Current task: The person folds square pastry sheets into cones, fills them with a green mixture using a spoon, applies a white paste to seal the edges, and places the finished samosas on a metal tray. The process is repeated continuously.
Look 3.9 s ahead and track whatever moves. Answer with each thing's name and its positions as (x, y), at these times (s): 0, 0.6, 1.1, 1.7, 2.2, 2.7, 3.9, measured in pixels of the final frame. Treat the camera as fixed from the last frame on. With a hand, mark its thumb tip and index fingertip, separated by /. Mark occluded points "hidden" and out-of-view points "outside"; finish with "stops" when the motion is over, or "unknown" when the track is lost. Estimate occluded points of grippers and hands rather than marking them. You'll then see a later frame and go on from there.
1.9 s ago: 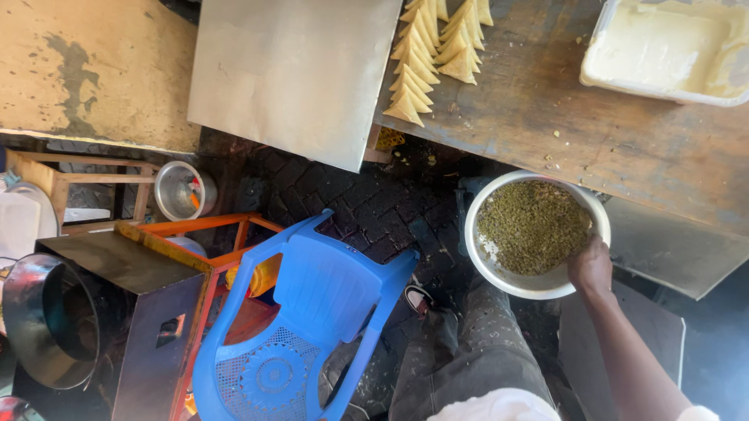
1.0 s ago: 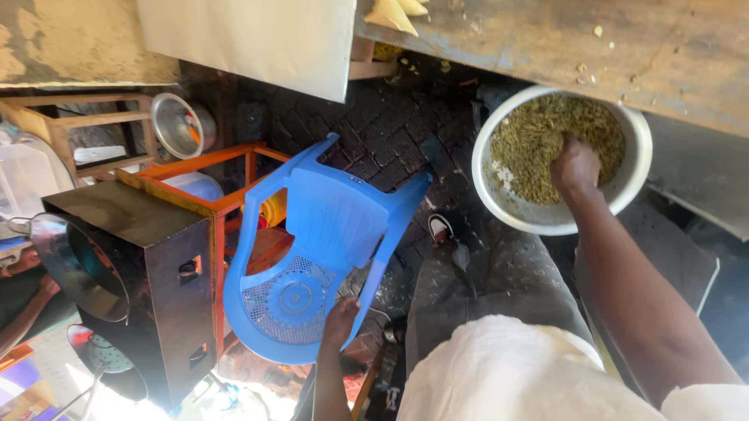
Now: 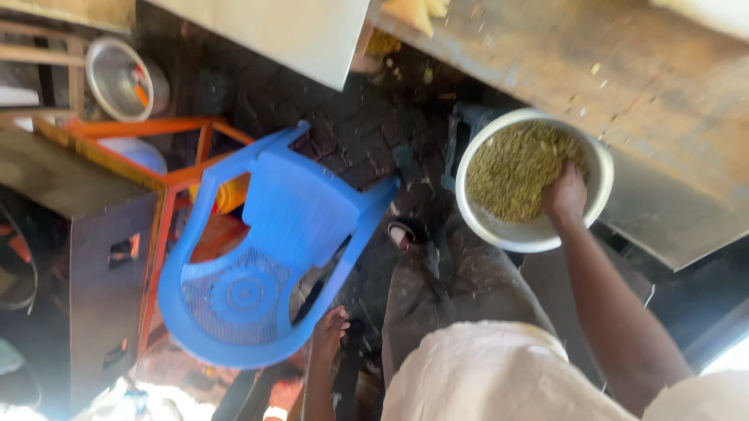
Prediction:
left hand: (347, 302)/(347, 295) (492, 169)/(491, 169) (470, 184)/(475, 191) (359, 244)/(383, 235) (373, 279)/(398, 270) (405, 288)/(420, 274) (431, 280)/(430, 266)
right hand: (559, 173)/(562, 150) (570, 199)/(579, 187) (563, 194)/(566, 181) (570, 194)/(569, 174) (678, 321)/(668, 292) (642, 279)/(635, 262) (519, 66)/(520, 32)

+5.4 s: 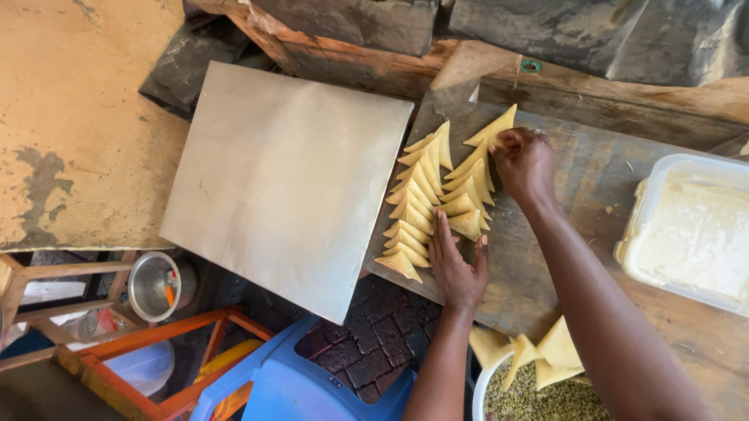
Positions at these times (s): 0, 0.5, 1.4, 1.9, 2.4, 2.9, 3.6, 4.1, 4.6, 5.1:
folded samosa: (473, 159) (466, 144) (483, 136) stops
folded samosa: (470, 175) (470, 175) (464, 167) (475, 154) stops
small bunch of samosas: (463, 210) (463, 210) (463, 210) (463, 210) (463, 210) (459, 209) (450, 208) (477, 192) (480, 181) (474, 176)
left hand: (484, 235)/(439, 210) (479, 225)/(438, 201) (475, 232)/(438, 207) (475, 235)/(439, 209) (475, 236)/(439, 210) (474, 239)/(439, 212) (475, 241)/(435, 209) (488, 307)/(469, 271) (497, 318)/(468, 282) (498, 315)/(474, 279)
right hand: (495, 147)/(507, 136) (481, 155)/(483, 149) (479, 179)/(486, 168) (481, 162)/(496, 150) (490, 166)/(507, 135) (476, 199)/(482, 185) (460, 241)/(460, 183) (476, 193)/(490, 162) (482, 183)/(500, 156) (478, 189)/(493, 177)

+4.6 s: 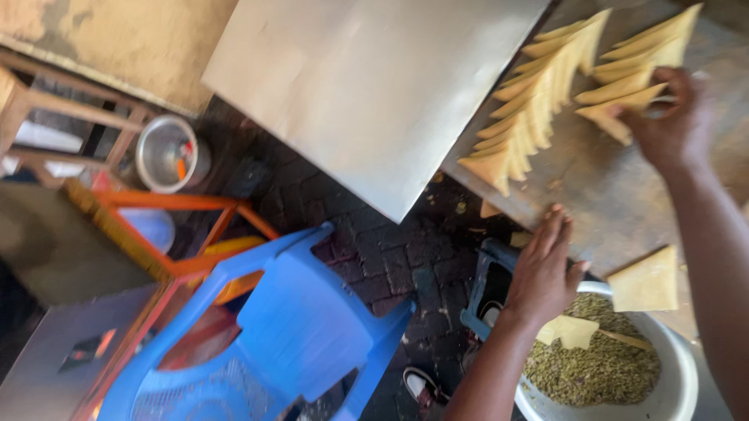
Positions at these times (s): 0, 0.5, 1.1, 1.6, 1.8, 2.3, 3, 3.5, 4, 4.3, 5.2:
pastry cone: (550, 331) (550, 331) (550, 331) (550, 331) (550, 331) (550, 331) (550, 331) (550, 331) (545, 320) (581, 329) (662, 365)
folded samosa: (673, 26) (673, 26) (673, 26) (710, 6) outside outside hidden hidden hidden hidden hidden
folded samosa: (655, 44) (655, 44) (655, 44) (685, 22) (690, 9) (725, 28) hidden hidden hidden hidden hidden
folded samosa: (644, 66) (644, 66) (644, 66) (665, 43) (666, 35) (700, 51) hidden hidden hidden hidden hidden
small bunch of samosas: (620, 105) (628, 94) (622, 89) (617, 93) (611, 85) (629, 88) stops
left hand: (589, 261)/(565, 217) (595, 258)/(579, 214) (594, 231)/(582, 197) (600, 141)/(583, 107) (595, 129)/(581, 104) (542, 197)/(542, 182) (348, 390)/(352, 377) (452, 411)/(455, 394) (531, 362)/(534, 343) (559, 361)/(570, 318) (601, 324)/(643, 354)
right hand: (615, 111)/(656, 82) (622, 112)/(650, 102) (661, 59)/(738, 44) (653, 45)/(721, 15) (640, 51)/(706, 23) (661, 206)/(676, 178) (573, 379)/(579, 357) (581, 386)/(584, 359) (552, 322)/(555, 316) (573, 356)/(576, 348) (691, 405)/(693, 390)

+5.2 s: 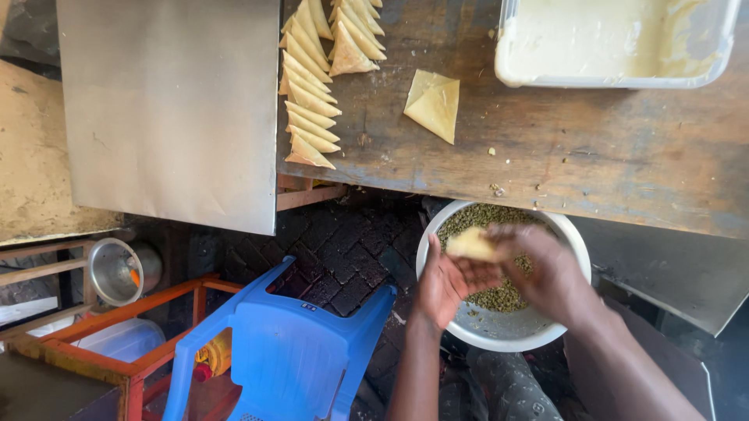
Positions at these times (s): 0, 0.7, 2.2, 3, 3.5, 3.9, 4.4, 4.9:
pastry cone: (472, 244) (456, 319) (317, 357) (431, 304) (497, 283) (502, 281) (505, 280) (459, 264)
spoon: (523, 222) (523, 222) (517, 264) (501, 280) (524, 294) (529, 293) (530, 301) hidden
left hand: (426, 237)/(480, 241) (466, 338)/(458, 318) (327, 344)/(305, 341) (453, 313)/(435, 299) (518, 304)/(503, 277) (517, 296)/(508, 273) (516, 297)/(512, 270) (466, 278)/(463, 257)
right hand: (500, 264)/(495, 252) (461, 347)/(450, 332) (528, 271)/(516, 266) (520, 293)/(508, 281) (582, 343)/(549, 297) (601, 346)/(557, 300) (597, 341)/(551, 299) (542, 307)/(526, 292)

